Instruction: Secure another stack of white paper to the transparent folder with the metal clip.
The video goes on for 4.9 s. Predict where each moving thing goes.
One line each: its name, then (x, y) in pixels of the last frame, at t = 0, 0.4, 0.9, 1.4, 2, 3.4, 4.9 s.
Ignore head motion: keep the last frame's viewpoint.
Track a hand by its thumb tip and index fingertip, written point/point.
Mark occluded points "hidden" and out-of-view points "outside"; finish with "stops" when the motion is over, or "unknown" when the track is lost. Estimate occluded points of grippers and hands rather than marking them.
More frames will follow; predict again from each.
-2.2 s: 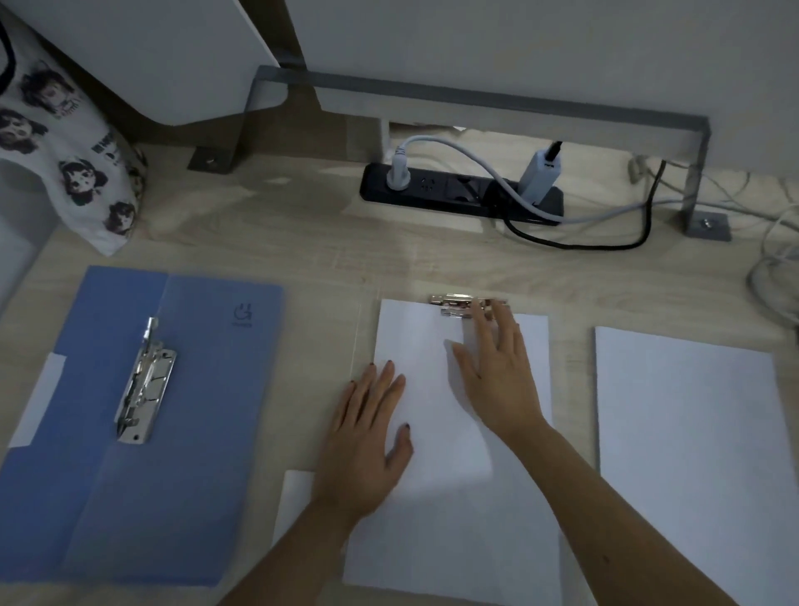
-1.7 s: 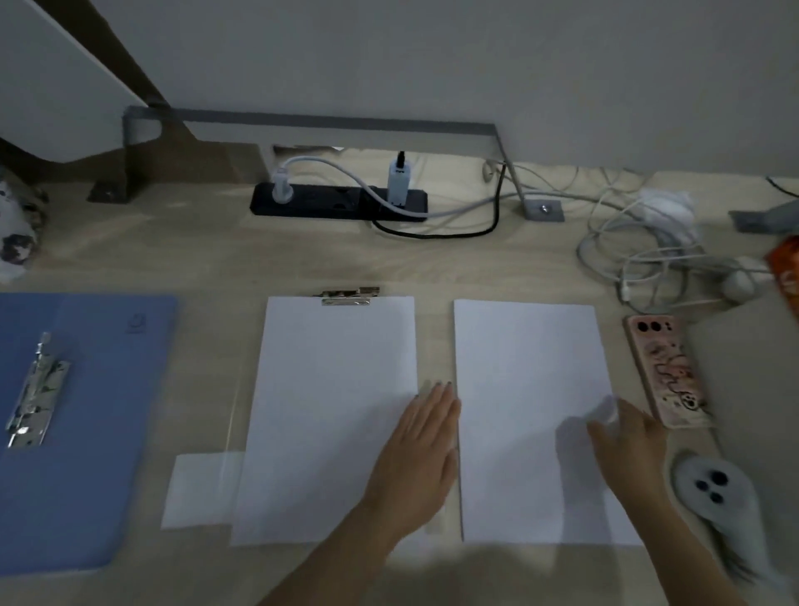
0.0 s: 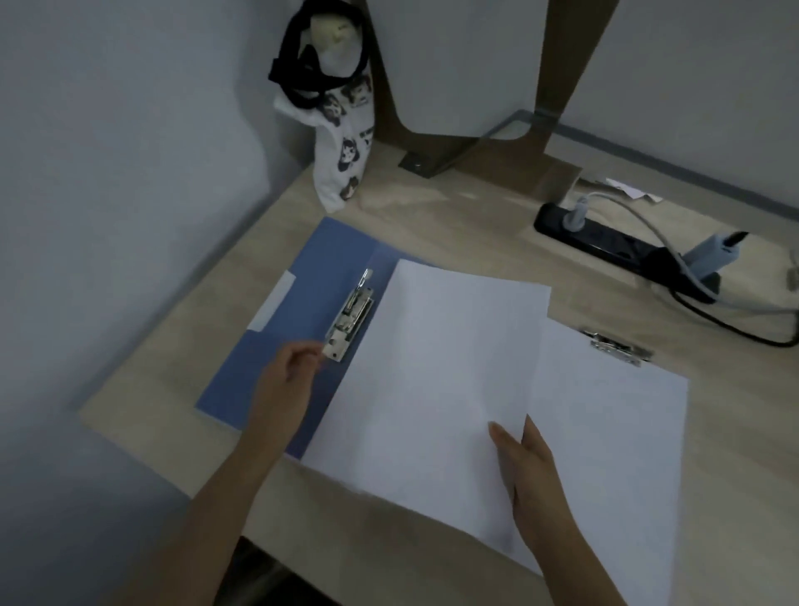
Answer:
loose stack of white paper: (437, 400) (421, 368) (419, 370) (415, 373) (415, 373) (408, 380) hidden
left hand: (314, 355)/(325, 347) (286, 372)/(304, 363) (298, 349)/(314, 338) (360, 260)/(383, 284) (333, 307)/(340, 326) (323, 356)/(335, 363) (423, 388)/(414, 357)
right hand: (489, 425)/(490, 394) (462, 398)/(473, 378) (458, 405)/(466, 385) (459, 408)/(466, 388) (457, 408)/(465, 389) (448, 419)/(487, 381) (580, 453)/(602, 414)

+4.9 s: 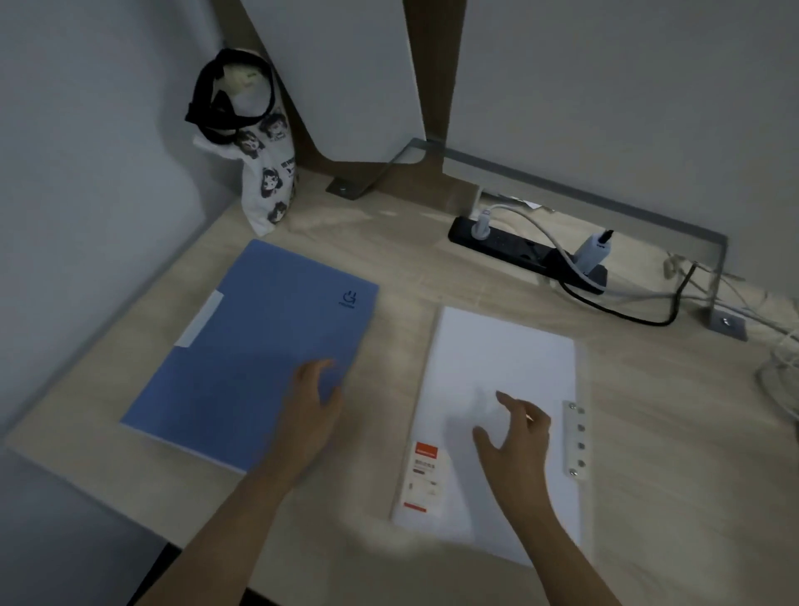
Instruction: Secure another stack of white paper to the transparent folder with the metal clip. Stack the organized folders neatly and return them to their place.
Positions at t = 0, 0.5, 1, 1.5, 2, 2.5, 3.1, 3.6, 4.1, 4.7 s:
transparent folder with metal clips: (497, 431) (497, 431) (497, 431) (477, 418) (457, 404) (435, 389) (522, 305) (538, 333) hidden hidden
blue folder: (260, 352) (284, 365) (295, 374) (493, 409) (508, 427) (517, 428) (489, 389) (503, 405) (362, 320) (336, 287)
left hand: (339, 384)/(332, 358) (218, 337)/(191, 332) (214, 348)/(209, 360) (425, 383)/(409, 388) (475, 413)/(420, 399) (476, 410)/(438, 391) (407, 389)/(387, 335) (389, 404)/(380, 348) (300, 276)/(302, 273) (285, 246)/(280, 255)
right hand: (477, 429)/(497, 393) (320, 385)/(320, 380) (346, 369)/(351, 372) (571, 421)/(573, 413) (579, 450)/(587, 433) (580, 445)/(568, 440) (557, 415)/(577, 369) (519, 434)/(552, 412) (401, 331)/(404, 321) (362, 282)/(370, 301)

